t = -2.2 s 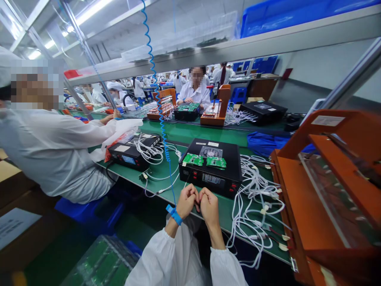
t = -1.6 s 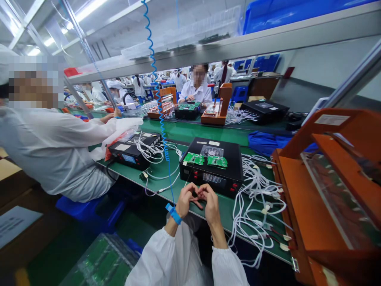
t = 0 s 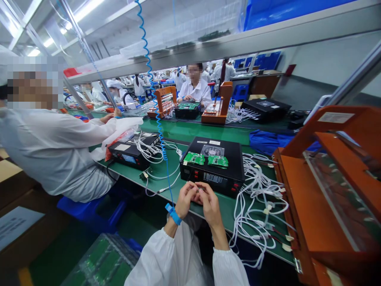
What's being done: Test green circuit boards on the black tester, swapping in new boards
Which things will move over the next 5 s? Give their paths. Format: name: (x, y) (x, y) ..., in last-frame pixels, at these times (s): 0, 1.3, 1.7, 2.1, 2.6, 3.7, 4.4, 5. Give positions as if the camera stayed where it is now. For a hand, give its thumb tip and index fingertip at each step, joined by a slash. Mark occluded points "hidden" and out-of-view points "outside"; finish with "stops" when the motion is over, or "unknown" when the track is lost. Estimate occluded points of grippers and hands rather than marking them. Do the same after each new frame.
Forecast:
left hand: (196, 187)/(196, 190) (192, 185)/(202, 186) (193, 185)/(202, 184) (186, 181)/(199, 181) (184, 179)/(197, 189) (205, 183)/(203, 193) (205, 191)/(202, 197) (205, 189)/(202, 197)
right hand: (200, 189)/(196, 184) (198, 193)/(196, 180) (201, 193)/(199, 180) (200, 194)/(197, 179) (195, 196)/(191, 182) (205, 183)/(194, 187) (198, 188)/(195, 196) (198, 188)/(196, 196)

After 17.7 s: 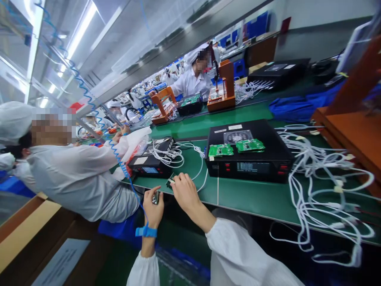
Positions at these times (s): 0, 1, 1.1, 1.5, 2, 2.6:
stack of green circuit boards: (156, 197) (164, 188) (163, 188) (161, 189) (152, 197) (152, 216)
small green circuit board: (170, 183) (169, 181) (169, 182) (167, 181) (160, 184) (172, 190)
left hand: (162, 192)/(160, 187) (166, 183)/(167, 184) (165, 183)/(167, 184) (163, 184)/(165, 185) (156, 188)/(157, 189) (139, 199)/(152, 202)
right hand: (173, 184)/(174, 183) (175, 182)/(176, 182) (174, 182)/(177, 180) (171, 180)/(170, 178) (165, 179)/(169, 179) (174, 186)/(174, 181)

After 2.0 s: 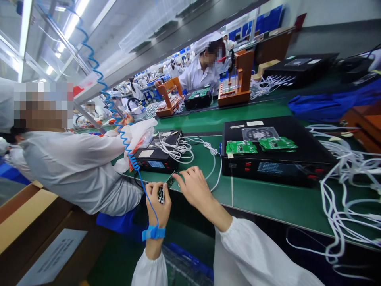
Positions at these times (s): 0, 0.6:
stack of green circuit boards: (161, 194) (168, 218)
small green circuit board: (171, 180) (197, 190)
left hand: (165, 184)/(166, 186) (153, 198)/(166, 201)
right hand: (176, 175)/(179, 175) (195, 185)/(192, 178)

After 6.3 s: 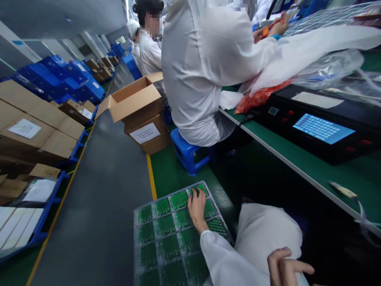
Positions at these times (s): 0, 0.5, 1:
right hand: (191, 196)/(190, 190) (187, 202)/(185, 195) outside

